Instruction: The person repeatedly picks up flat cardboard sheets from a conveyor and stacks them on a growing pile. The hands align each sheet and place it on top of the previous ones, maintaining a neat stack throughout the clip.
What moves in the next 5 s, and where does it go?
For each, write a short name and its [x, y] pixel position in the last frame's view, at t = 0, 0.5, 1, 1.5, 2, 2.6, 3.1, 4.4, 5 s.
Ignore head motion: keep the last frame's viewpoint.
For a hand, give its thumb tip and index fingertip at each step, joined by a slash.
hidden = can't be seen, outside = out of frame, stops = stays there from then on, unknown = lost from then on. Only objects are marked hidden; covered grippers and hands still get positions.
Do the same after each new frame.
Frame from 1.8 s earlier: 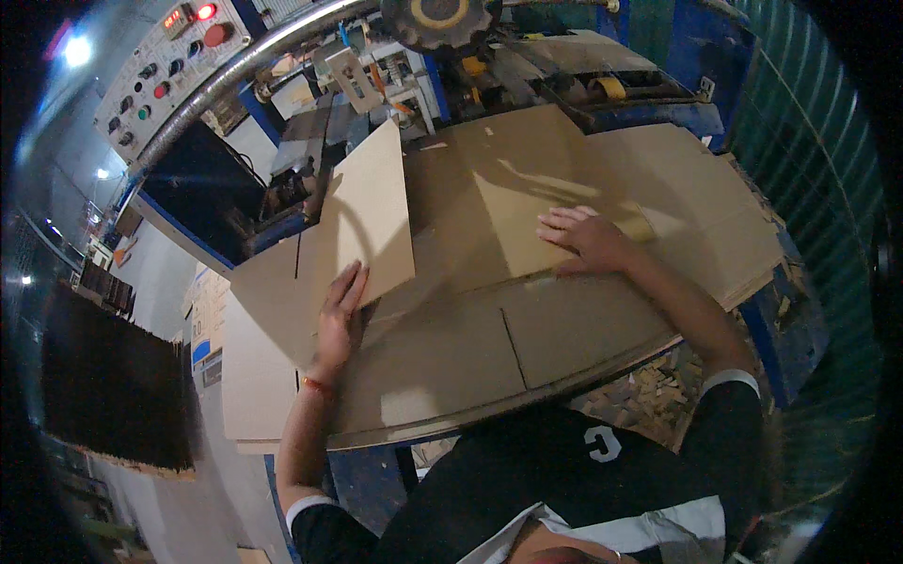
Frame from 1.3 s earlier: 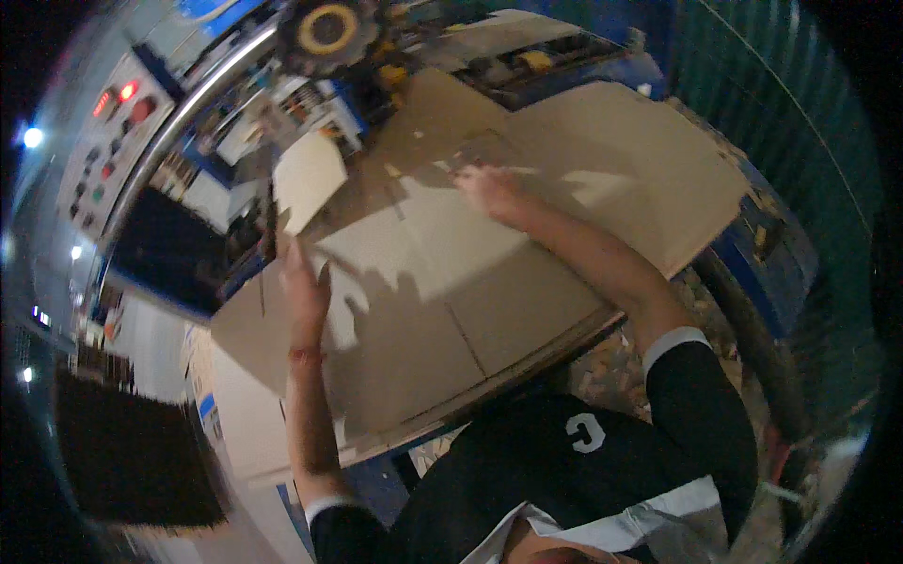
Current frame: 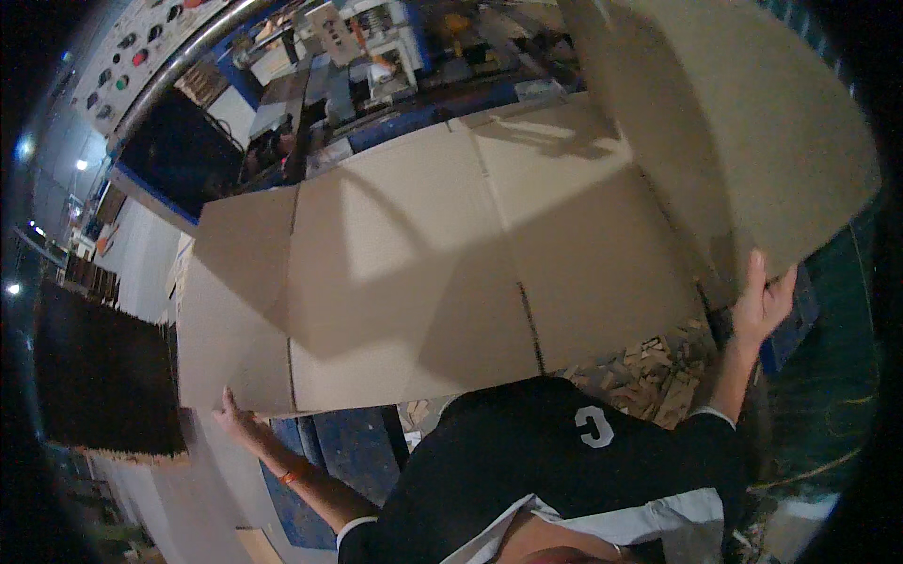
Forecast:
flat brown cardboard box blank: [466, 261] [452, 267] [459, 250] [480, 241] [447, 162] [450, 92] hidden hidden hidden
left hand: [228, 391]/[220, 391] [248, 368]/[224, 381] [193, 383]/[190, 379] [398, 363]/[414, 333] [358, 260]/[365, 221] [342, 221]/[329, 181] [267, 374]/[238, 381] [366, 357]/[372, 321] [387, 291]/[393, 274]
right hand: [756, 246]/[769, 224] [636, 343]/[609, 320] [642, 308]/[621, 285] [619, 310]/[600, 294] [548, 220]/[528, 185] [509, 154]/[512, 130] [702, 226]/[717, 219] [623, 297]/[608, 263] [621, 134]/[618, 136]

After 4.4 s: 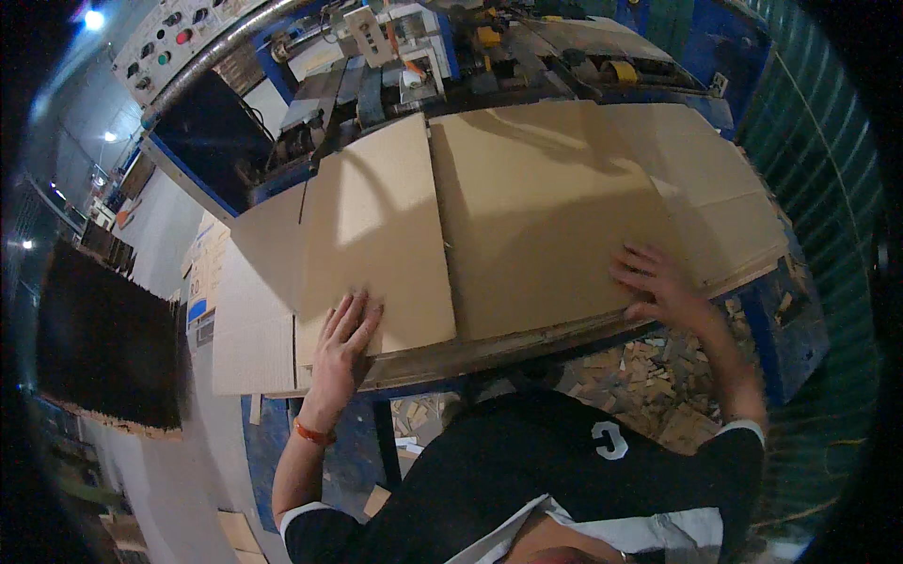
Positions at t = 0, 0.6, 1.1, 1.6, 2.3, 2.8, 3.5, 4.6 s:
flat brown cardboard box blank: [480, 228] [498, 240] [511, 219] [513, 223] [487, 219] [465, 187] [449, 95] hidden
flat brown cardboard box blank: hidden hidden hidden hidden hidden [484, 305] [484, 305] [501, 233]
left hand: [369, 345]/[379, 310] [396, 283]/[404, 268] [435, 215]/[444, 217] [448, 226]/[450, 231] [377, 333]/[389, 295] [376, 290]/[394, 251] [354, 234]/[316, 204] [234, 346]/[227, 351]
right hand: [627, 311]/[614, 276] [638, 154]/[635, 157] [616, 148]/[611, 160] [621, 153]/[609, 162] [657, 287]/[652, 237] [639, 251]/[629, 200] [620, 186]/[619, 159] [793, 139]/[796, 123]

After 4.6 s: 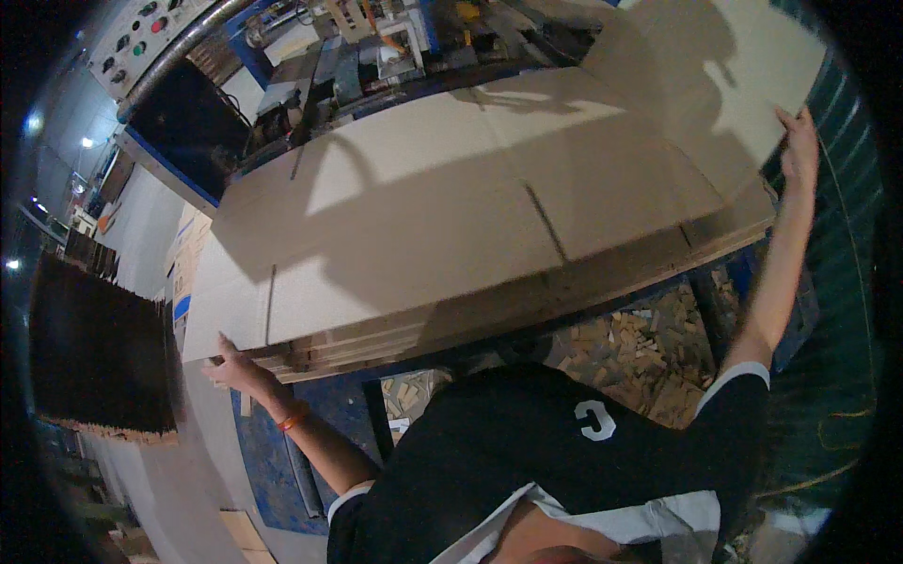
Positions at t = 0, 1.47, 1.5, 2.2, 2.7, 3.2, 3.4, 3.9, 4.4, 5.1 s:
flat brown cardboard box blank: [487, 190] [437, 103] [439, 101] hidden hidden hidden hidden hidden hidden hidden
flat brown cardboard box blank: hidden [477, 197] [477, 197] [477, 197] [477, 174] [489, 214] [489, 208] [448, 138] [427, 79] hidden
left hand: [219, 336]/[212, 342] [363, 163]/[361, 125] [364, 161]/[359, 122] [248, 311]/[213, 320] [179, 293]/[180, 290] [354, 345]/[362, 307] [388, 334]/[404, 298] [350, 232]/[359, 186] [338, 205]/[306, 178] [198, 356]/[196, 348]
right hand: [777, 107]/[781, 92] [544, 141]/[542, 114] [545, 139]/[544, 112] [708, 206]/[728, 200] [738, 172]/[748, 170] [648, 298]/[632, 287] [637, 294]/[620, 279] [593, 186]/[585, 154] [607, 155]/[607, 135] [736, 193]/[739, 188]

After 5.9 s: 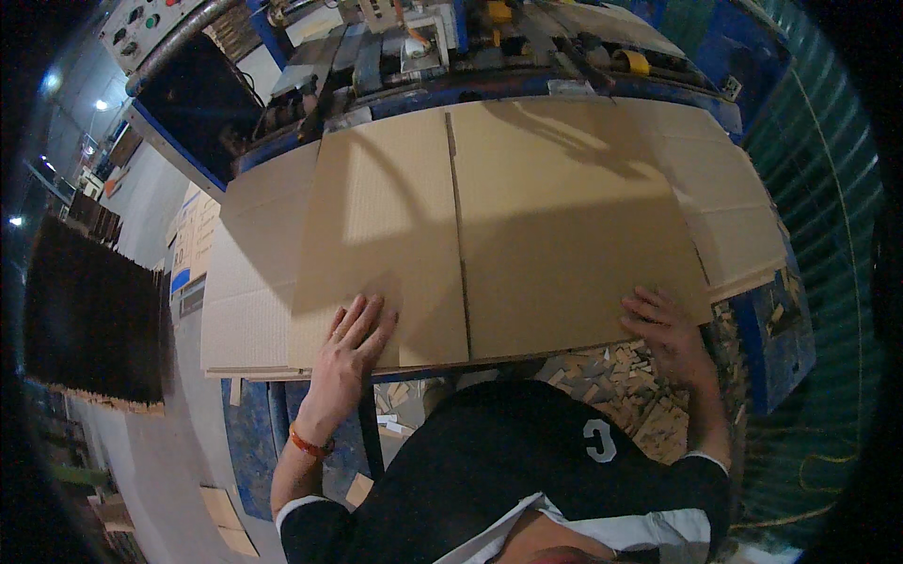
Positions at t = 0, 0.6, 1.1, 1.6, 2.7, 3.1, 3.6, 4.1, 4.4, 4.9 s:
flat brown cardboard box blank: [494, 233] [498, 205] [478, 200] [472, 158] [423, 83] hidden hidden hidden hidden hidden
flat brown cardboard box blank: hidden hidden [444, 223] [444, 223] [444, 223] [444, 223] [444, 223] [475, 186] [484, 202] [489, 236]
left hand: [372, 347]/[394, 310] [306, 221]/[298, 208] [321, 217]/[304, 200] [376, 290]/[360, 233] [381, 168]/[349, 142] [273, 307]/[234, 317] [209, 319]/[192, 322] [135, 277]/[119, 277] [171, 286]/[173, 282] [371, 358]/[397, 323]
right hand: [646, 336]/[624, 319] [661, 164]/[658, 177] [642, 163]/[652, 149] [628, 268]/[624, 220] [629, 158]/[629, 138] [705, 224]/[716, 207] [712, 217]/[723, 210] [754, 229]/[767, 236] [773, 213]/[780, 204] [654, 334]/[638, 316]

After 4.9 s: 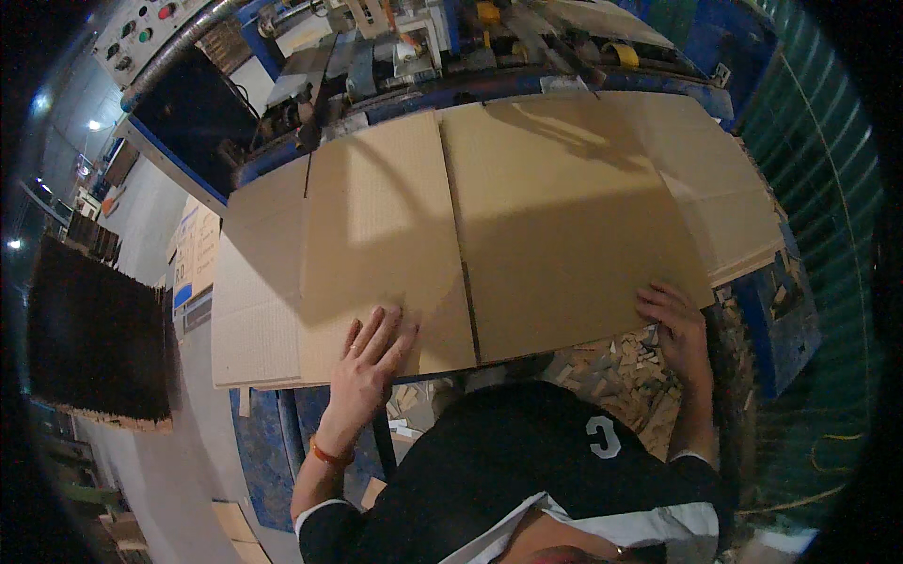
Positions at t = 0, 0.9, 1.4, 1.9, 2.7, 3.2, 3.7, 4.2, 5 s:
flat brown cardboard box blank: [494, 233] [456, 125] [412, 71] hidden hidden hidden hidden hidden hidden
flat brown cardboard box blank: hidden [476, 219] [476, 219] [476, 219] [489, 228] [488, 220] [466, 152] [459, 145] hidden
left hand: [382, 362]/[406, 325] [387, 177]/[390, 143] [327, 231]/[274, 221] [238, 333]/[213, 339] [240, 340]/[235, 328] [368, 342]/[392, 306] [357, 243]/[358, 197] [348, 250]/[338, 208] [237, 318]/[202, 321]
right hand: [660, 322]/[643, 304] [594, 166]/[591, 139] [642, 204]/[641, 174] [704, 260]/[721, 253] [712, 286]/[721, 259] [658, 303]/[641, 283] [616, 203]/[609, 171] [602, 194]/[593, 161] [704, 229]/[736, 219]

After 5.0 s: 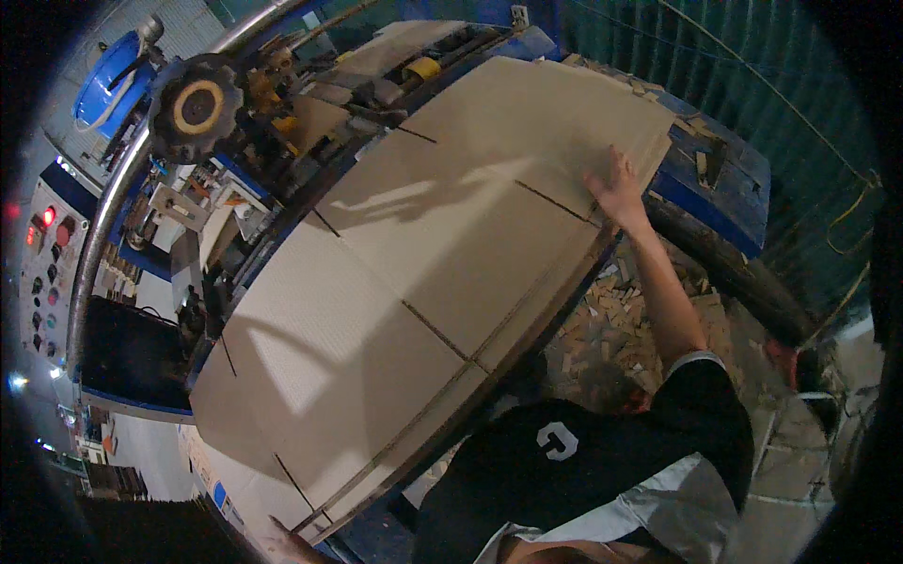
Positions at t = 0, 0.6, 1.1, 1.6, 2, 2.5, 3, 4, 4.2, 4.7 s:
flat brown cardboard box blank: [395, 275] [374, 310] [342, 307] [371, 343] [365, 333] [305, 259] [276, 212] hidden hidden hidden
flat brown cardboard box blank: hidden hidden hidden hidden hidden [394, 316] [394, 316] [367, 323] [368, 325] [378, 339]
left hand: [257, 503]/[235, 517] [228, 509]/[207, 513] [200, 536]/[196, 544] [297, 518]/[279, 505] [357, 468]/[352, 434] [292, 367]/[274, 335] [263, 388]/[225, 373] [206, 556]/[196, 554] [211, 534]/[199, 529] [275, 517]/[260, 505]
right hand: [581, 177]/[606, 142] [587, 144]/[598, 118] [614, 97]/[621, 82] [594, 267]/[584, 250] [550, 314]/[521, 303] [441, 229]/[421, 208] [455, 226]/[441, 191] [609, 132]/[616, 121] [616, 127]/[635, 118] [625, 210]/[620, 179]

